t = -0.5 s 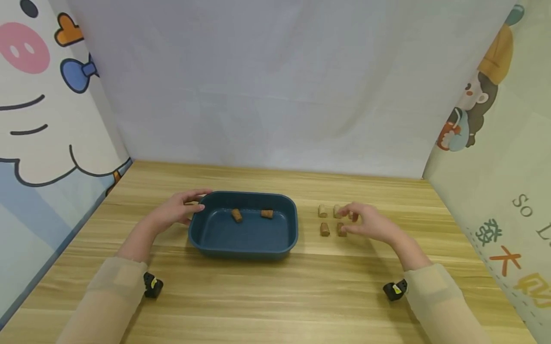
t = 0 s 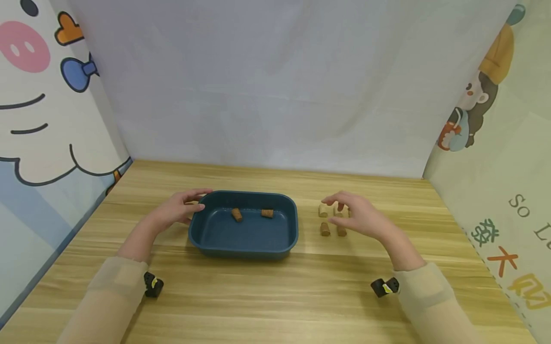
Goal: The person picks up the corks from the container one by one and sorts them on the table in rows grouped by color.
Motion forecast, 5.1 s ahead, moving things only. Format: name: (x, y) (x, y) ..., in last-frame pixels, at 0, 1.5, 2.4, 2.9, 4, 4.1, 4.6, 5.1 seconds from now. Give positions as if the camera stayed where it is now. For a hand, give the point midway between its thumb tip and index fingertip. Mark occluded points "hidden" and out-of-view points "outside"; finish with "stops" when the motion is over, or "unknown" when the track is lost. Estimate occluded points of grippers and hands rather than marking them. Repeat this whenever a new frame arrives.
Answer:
dark brown cork: (237, 214) (237, 214) (237, 214) (237, 213) (240, 225) (240, 225) (247, 221) (257, 217)
right hand: (319, 209) (249, 203) (237, 214) (238, 215) (237, 223) (237, 222) (243, 219) (252, 217)

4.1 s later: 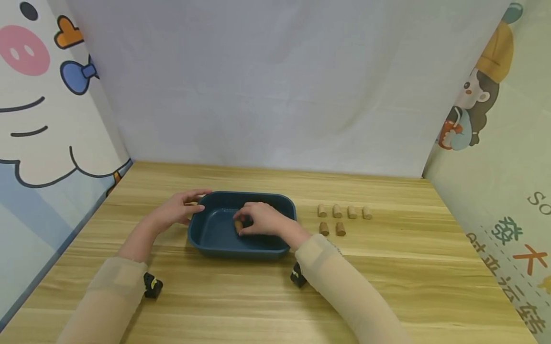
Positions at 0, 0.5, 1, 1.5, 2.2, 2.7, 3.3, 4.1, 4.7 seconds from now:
dark brown cork: (238, 226) (245, 222) (255, 218) (268, 211) (281, 206) (293, 201) (314, 200) (347, 210) (355, 224)
right hand: (235, 223) (241, 220) (250, 218) (259, 214) (273, 208) (285, 200) (305, 199) (336, 208) (345, 221)

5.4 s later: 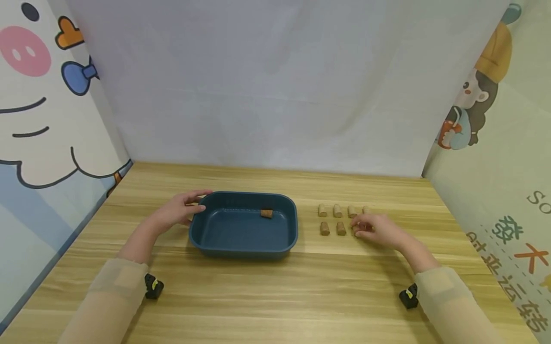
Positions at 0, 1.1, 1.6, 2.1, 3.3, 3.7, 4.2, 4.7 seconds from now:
right hand: (345, 227) (346, 225) (348, 222) (348, 226) (341, 212) (318, 203) (284, 202) (267, 208)

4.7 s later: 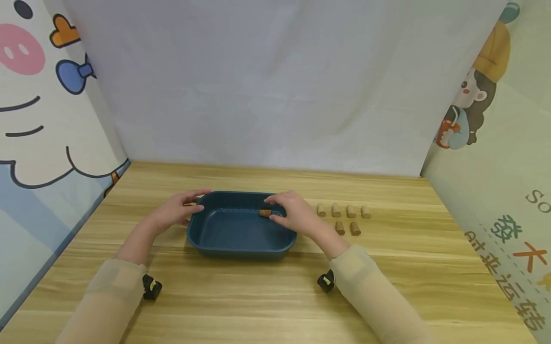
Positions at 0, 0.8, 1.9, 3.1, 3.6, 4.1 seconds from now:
dark brown cork: (265, 213) (265, 212) (264, 218) (279, 205) (307, 196) (343, 189)
right hand: (265, 208) (260, 210) (260, 218) (274, 205) (302, 197) (336, 189)

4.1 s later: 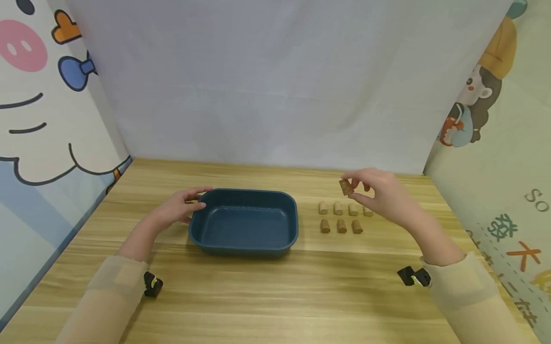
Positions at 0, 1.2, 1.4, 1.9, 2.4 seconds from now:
dark brown cork: (346, 187) (377, 219) (375, 224) stops
right hand: (339, 186) (367, 217) (365, 220) stops

